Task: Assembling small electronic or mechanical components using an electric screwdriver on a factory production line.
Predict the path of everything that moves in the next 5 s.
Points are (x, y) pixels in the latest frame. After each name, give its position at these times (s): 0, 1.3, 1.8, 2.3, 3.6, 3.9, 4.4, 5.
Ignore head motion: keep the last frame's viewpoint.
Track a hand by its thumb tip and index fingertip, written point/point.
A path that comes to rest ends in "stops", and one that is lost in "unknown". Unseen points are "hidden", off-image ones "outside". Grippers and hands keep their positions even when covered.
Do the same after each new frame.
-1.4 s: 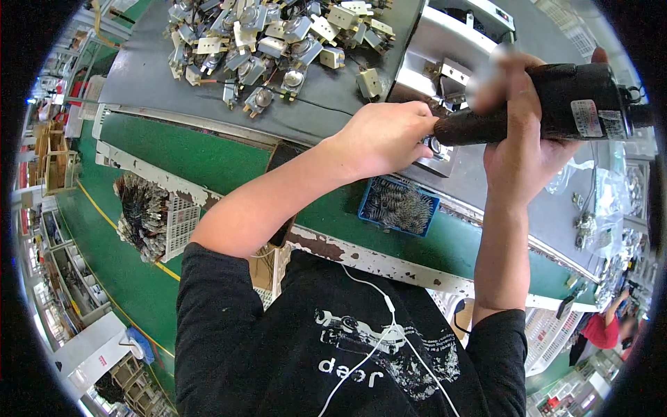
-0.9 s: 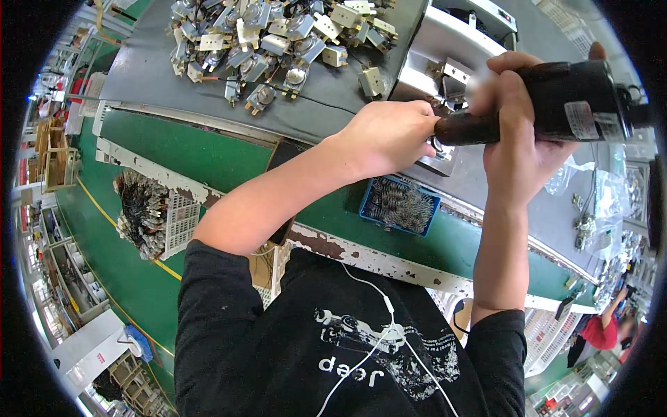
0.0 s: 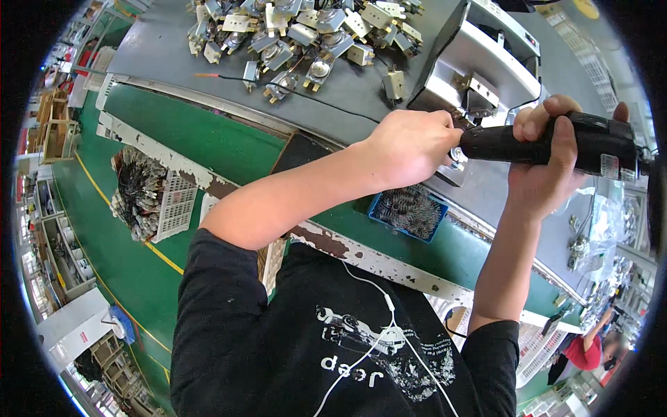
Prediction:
black electric screwdriver: (552, 144) (554, 118) (548, 115) (587, 135) (579, 81) (577, 97) (582, 128) (566, 142)
right hand: (562, 123)/(610, 103) (516, 88)/(573, 59) (505, 89)/(582, 61) (623, 123)/(614, 87) (540, 47)/(581, 32) (554, 47)/(610, 71) (575, 83)/(598, 91) (556, 108)/(582, 104)

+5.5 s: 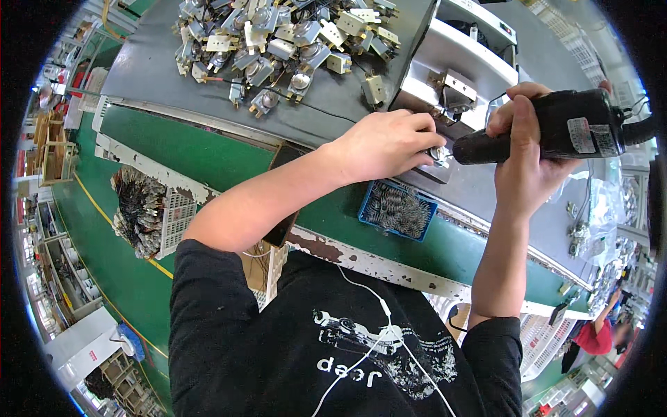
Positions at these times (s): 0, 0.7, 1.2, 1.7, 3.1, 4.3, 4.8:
black electric screwdriver: (542, 129) (534, 120) (545, 119) hidden (559, 86) stops
metal thermostat with capillary wire: (438, 154) (438, 156) (419, 157) hidden hidden hidden hidden
metal thermostat cap with capillary wire: hidden hidden hidden hidden (386, 133) (433, 154) (433, 153)
thermostat base with brass terminals: hidden hidden hidden hidden (392, 147) (436, 158) (442, 160)
left hand: (427, 163)/(437, 146) (427, 161)/(438, 147) (383, 151)/(397, 134) (194, 230)/(187, 223) (373, 113)/(382, 96) (395, 146)/(394, 136) (416, 160)/(424, 148)
right hand: (514, 97)/(579, 76) (512, 98)/(543, 70) (548, 91)/(568, 82) unknown

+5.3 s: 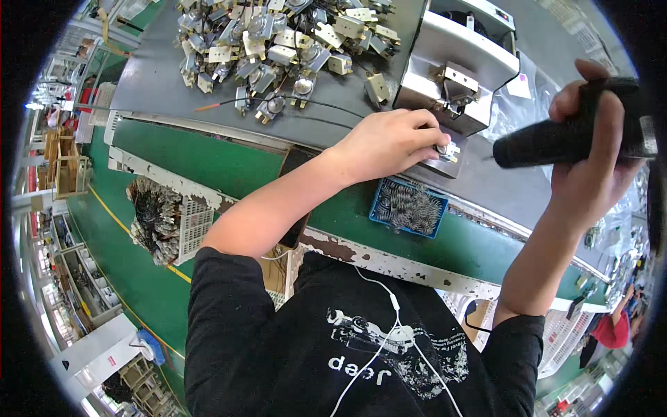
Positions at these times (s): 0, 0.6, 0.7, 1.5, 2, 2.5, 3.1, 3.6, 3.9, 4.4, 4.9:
black electric screwdriver: (573, 130) (561, 119) (567, 127) (546, 125) (541, 120) (542, 119) (536, 116) (543, 115) (562, 129) (575, 148) (535, 106)
left hand: (434, 157)/(441, 143) (434, 157)/(446, 143) (436, 158)/(448, 144) (435, 156)/(444, 143) (433, 156)/(443, 143) (433, 157)/(443, 144) (430, 156)/(438, 146) (430, 156)/(442, 148) (449, 158)/(453, 144) (469, 40)/(467, 24) (433, 159)/(431, 139)
right hand: (600, 112)/(592, 68) (634, 168)/(586, 67) (642, 171)/(591, 69) (522, 92)/(587, 67) (515, 97)/(525, 70) (512, 87)/(576, 64) (493, 105)/(491, 88) (499, 113)/(497, 98) (566, 109)/(564, 44) unknown

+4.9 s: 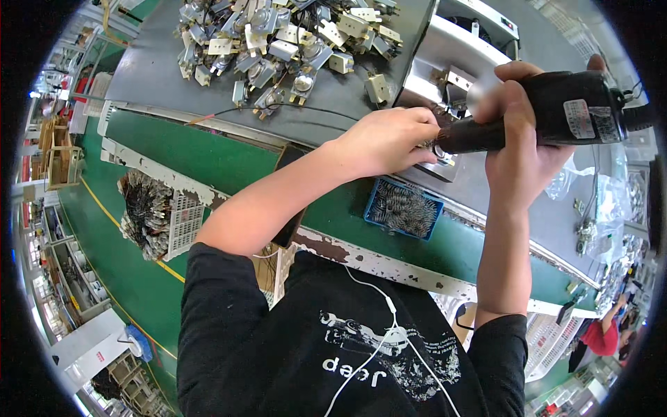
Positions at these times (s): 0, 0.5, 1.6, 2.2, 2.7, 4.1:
black electric screwdriver: (537, 115) (523, 97) (531, 110) (525, 93) (529, 120) (552, 117)
left hand: (431, 162)/(430, 142) (431, 161)/(431, 140) (433, 162)/(429, 138) (430, 161)/(427, 139) (431, 163)/(429, 140) (430, 150)/(440, 132)
right hand: (503, 83)/(575, 57) (476, 137)/(458, 101) (474, 94)/(540, 30) (470, 106)/(491, 60) (478, 118)/(478, 103) (564, 86)/(592, 56)

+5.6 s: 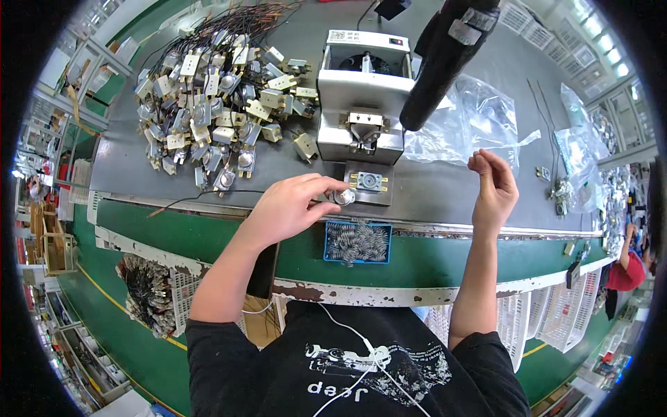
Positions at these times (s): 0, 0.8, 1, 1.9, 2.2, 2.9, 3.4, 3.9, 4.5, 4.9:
black electric screwdriver: (446, 57) (446, 57) (446, 57) (446, 57) (446, 57) (446, 57) (450, 73) (457, 92) (449, 119) (448, 115)
metal thermostat cap with capillary wire: (344, 196) (346, 194) (347, 194) (350, 196) (363, 198) (369, 193) (371, 174) (372, 180) stops
left hand: (335, 210)/(344, 187) (335, 209)/(344, 184) (336, 209)/(346, 185) (338, 210)/(350, 185) (351, 211)/(358, 188) (356, 212)/(367, 182) (363, 184)/(369, 164) (365, 189)/(370, 171) stops
right hand: (480, 159)/(481, 148) (438, 157)/(440, 146) (444, 151)/(446, 141) (385, 203)/(381, 187) (369, 209)/(366, 172) (373, 205)/(370, 168) (440, 62)/(455, 28) (447, 78)/(451, 32) (408, 91)/(434, 33) (394, 102)/(461, 40)

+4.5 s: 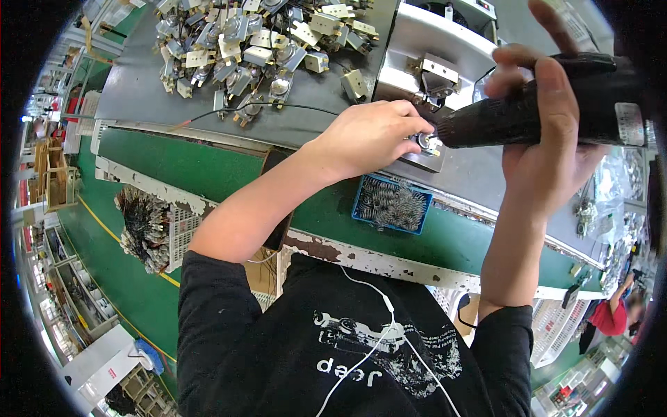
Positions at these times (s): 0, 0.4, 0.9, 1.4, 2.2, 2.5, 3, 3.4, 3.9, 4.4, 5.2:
black electric screwdriver: (542, 107) (530, 101) (533, 103) (558, 117) (538, 43) stops
metal thermostat cap with capillary wire: (425, 142) (423, 143) (425, 142) (428, 142) (412, 136) (411, 131) (410, 133) (410, 137) (407, 137) stops
small metal spring: hidden hidden hidden hidden hidden hidden hidden hidden (405, 200) (422, 189) (426, 138)
left hand: (415, 149)/(423, 134) (415, 150)/(418, 133) (415, 151)/(419, 133) (417, 150)/(426, 131) (398, 146)/(411, 122) (397, 145)/(410, 121) (399, 146)/(406, 122) (397, 147)/(405, 126) (396, 148)/(410, 124) (393, 147)/(403, 125) (390, 152)/(403, 129)
right hand: (543, 65)/(561, 19) (500, 66)/(572, 37) (498, 67)/(571, 38) (567, 82)/(608, 57) (543, 150)/(545, 132) (534, 134)/(540, 117) (535, 138)/(539, 132) (522, 170)/(517, 159) (416, 206)/(412, 197) (440, 193)/(434, 184) (435, 137)/(436, 133)

